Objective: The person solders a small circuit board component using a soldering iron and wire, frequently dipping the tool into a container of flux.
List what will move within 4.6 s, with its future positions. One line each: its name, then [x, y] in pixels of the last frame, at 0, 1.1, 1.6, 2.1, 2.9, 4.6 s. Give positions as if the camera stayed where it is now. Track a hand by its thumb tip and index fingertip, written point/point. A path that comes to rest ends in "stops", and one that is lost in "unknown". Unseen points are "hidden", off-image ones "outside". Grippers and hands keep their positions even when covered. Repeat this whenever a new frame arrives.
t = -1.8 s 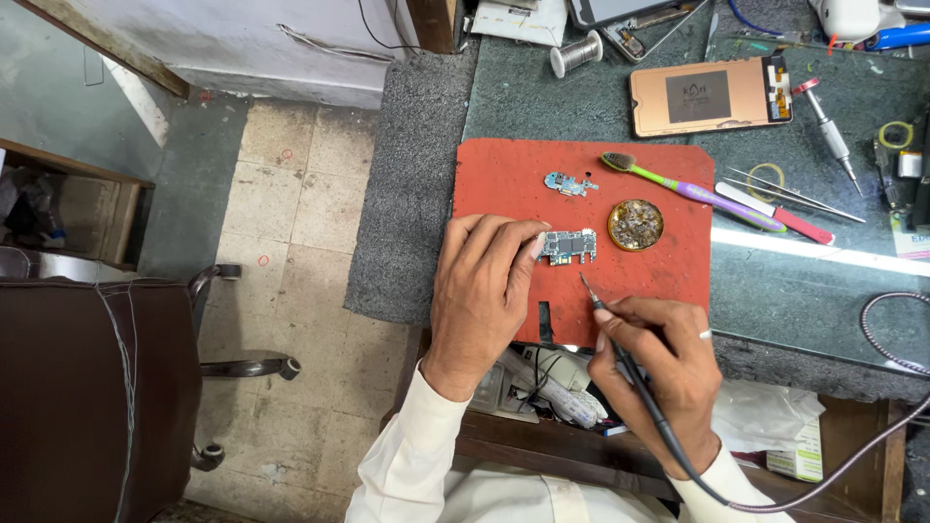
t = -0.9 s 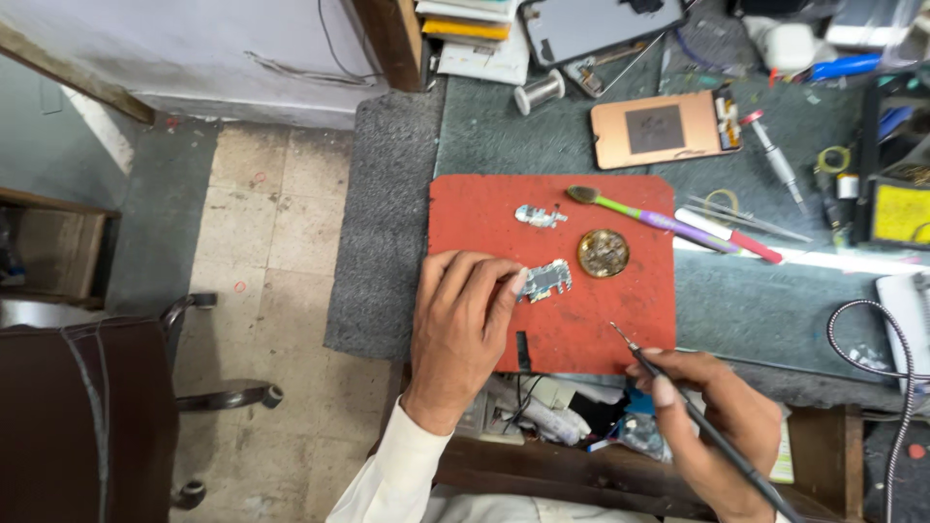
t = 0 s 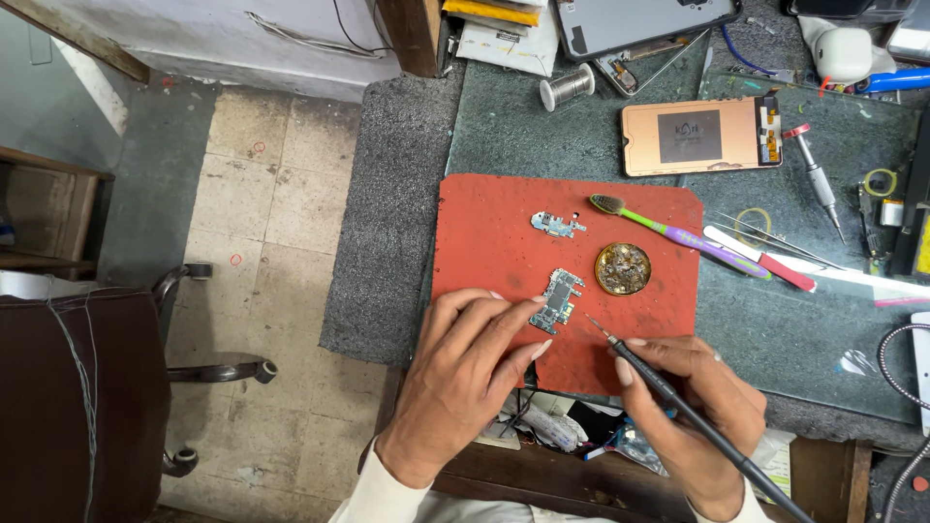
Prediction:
black soldering iron: [693, 415] [771, 384] [773, 385] [766, 399] [768, 399] [733, 396]
round gold flux tin: [622, 269] [636, 270] [629, 293] [630, 301] [644, 305] [632, 311]
left hand: [540, 349]/[538, 297] [630, 322]/[644, 243] [641, 333]/[644, 260] [641, 340]/[641, 270] [653, 342]/[638, 266] [640, 341]/[630, 284]
right hand: [626, 366]/[643, 350] [719, 321]/[722, 316] [724, 318]/[726, 312] [708, 343]/[704, 333] [713, 340]/[709, 324] [684, 338]/[691, 334]

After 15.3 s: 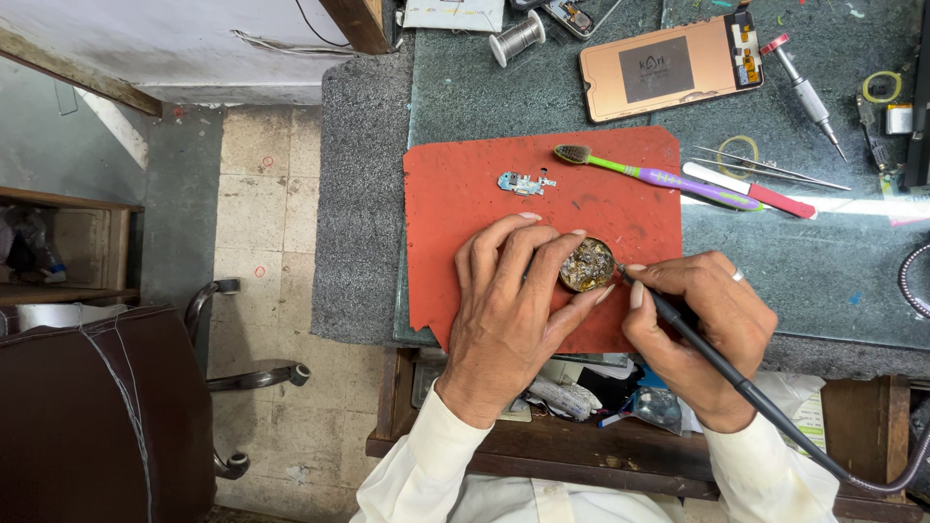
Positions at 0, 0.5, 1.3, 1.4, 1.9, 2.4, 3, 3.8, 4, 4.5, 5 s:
black soldering iron: [695, 340] [693, 339] [729, 336] [757, 324] [761, 317] [634, 366] [597, 363] stops
left hand: [603, 299]/[578, 238] [600, 297]/[578, 236] [610, 295]/[576, 212] [613, 297]/[572, 205] [520, 305]/[510, 229] [511, 302]/[507, 238] [507, 285]/[497, 245] stops
right hand: [636, 288]/[645, 280] [636, 288]/[645, 280] [670, 280]/[673, 276] [699, 272]/[691, 276] [710, 279]/[693, 279] [584, 319]/[594, 303] [556, 320]/[563, 306] stops

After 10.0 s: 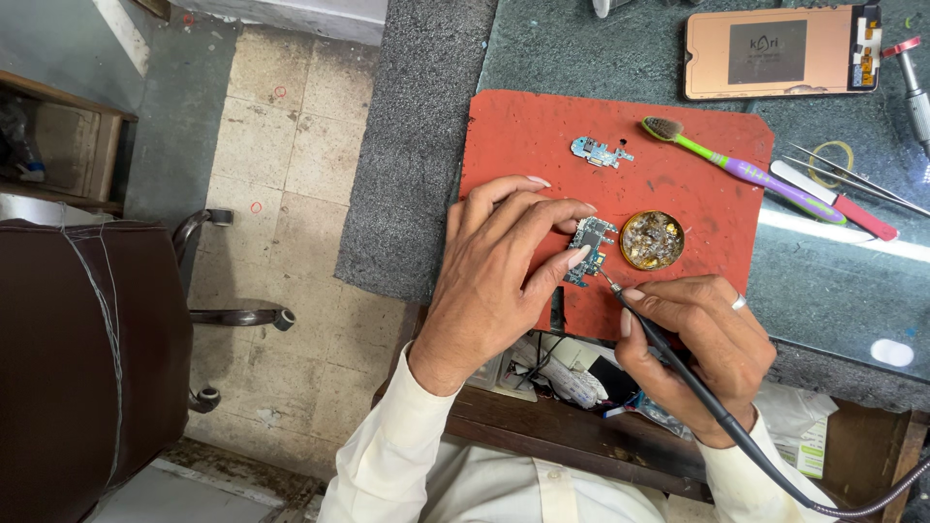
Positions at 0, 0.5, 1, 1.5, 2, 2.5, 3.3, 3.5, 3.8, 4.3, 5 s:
left hand: [582, 256]/[584, 208] [584, 256]/[585, 207] [584, 257]/[586, 208] [584, 257]/[585, 209] [584, 255]/[585, 209] [584, 256]/[586, 207] [583, 272]/[590, 211] [575, 287]/[592, 212] stops

